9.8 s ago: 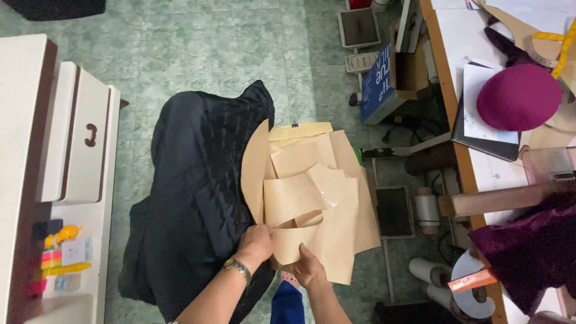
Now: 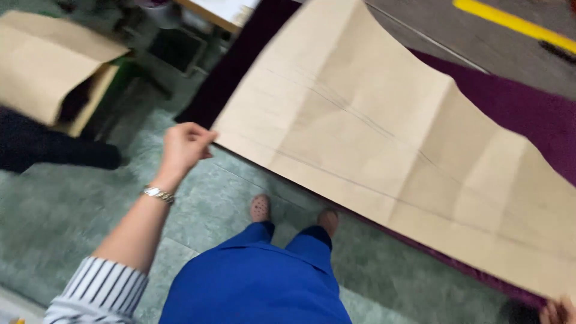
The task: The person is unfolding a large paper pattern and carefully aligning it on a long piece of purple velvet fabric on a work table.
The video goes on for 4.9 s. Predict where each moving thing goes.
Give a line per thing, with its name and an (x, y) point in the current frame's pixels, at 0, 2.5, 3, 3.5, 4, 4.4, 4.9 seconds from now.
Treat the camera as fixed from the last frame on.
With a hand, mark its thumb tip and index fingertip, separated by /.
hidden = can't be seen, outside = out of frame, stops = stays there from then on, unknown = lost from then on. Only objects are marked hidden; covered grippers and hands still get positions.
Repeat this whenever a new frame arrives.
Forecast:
large brown paper pattern: (405, 153) (366, 103) stops
yellow ruler: (522, 26) (562, 0) outside outside (258, 112) (278, 85) (283, 79)

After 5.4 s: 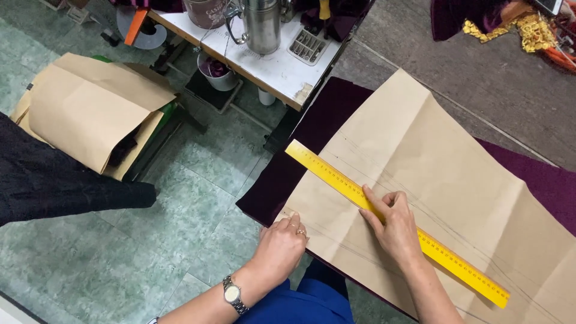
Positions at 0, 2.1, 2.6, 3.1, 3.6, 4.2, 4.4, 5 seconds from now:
large brown paper pattern: (445, 212) (465, 215) (453, 209) stops
yellow ruler: (396, 222) hidden outside (404, 218) (395, 211) (409, 216) (408, 217) (433, 244)
left hand: (300, 241)/(298, 231) (299, 203)/(290, 207) (298, 204)/(290, 190) (334, 236)/(324, 206) stops

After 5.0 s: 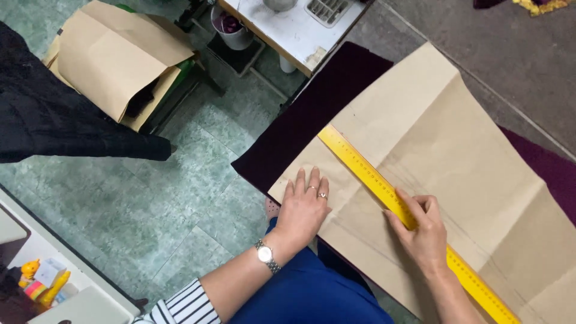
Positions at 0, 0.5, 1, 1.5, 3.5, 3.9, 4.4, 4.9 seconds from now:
large brown paper pattern: (455, 202) (455, 202) (459, 247) (493, 268) (452, 267) (449, 263) (440, 226) (481, 264)
yellow ruler: (421, 227) (425, 238) stops
left hand: (326, 210)/(324, 179) (319, 211)/(321, 182) (283, 179)/(273, 174) (288, 176)/(277, 179) (282, 192)/(277, 191) (282, 194)/(277, 195) (284, 194)/(274, 195) (280, 196)/(306, 182)
right hand: (386, 215)/(397, 192) (398, 229)/(406, 207) (472, 283)/(474, 277) outside unknown

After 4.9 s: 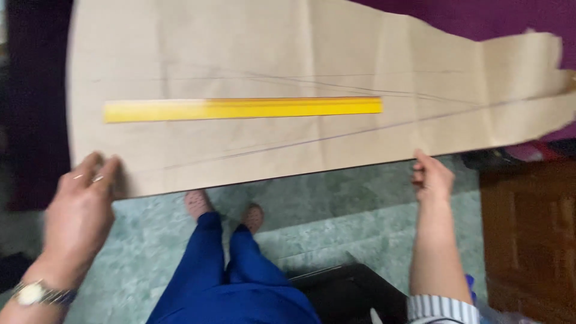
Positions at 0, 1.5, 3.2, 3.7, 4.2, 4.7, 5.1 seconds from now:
large brown paper pattern: (306, 95) (301, 88) (258, 117) (258, 117) (370, 98) (404, 94) (414, 94)
left hand: (100, 197)/(116, 161) (125, 192)/(109, 161) unknown
right hand: (416, 151)/(421, 161) (409, 154)/(416, 166) (542, 70)/(544, 65) outside outside/(575, 87) outside outside

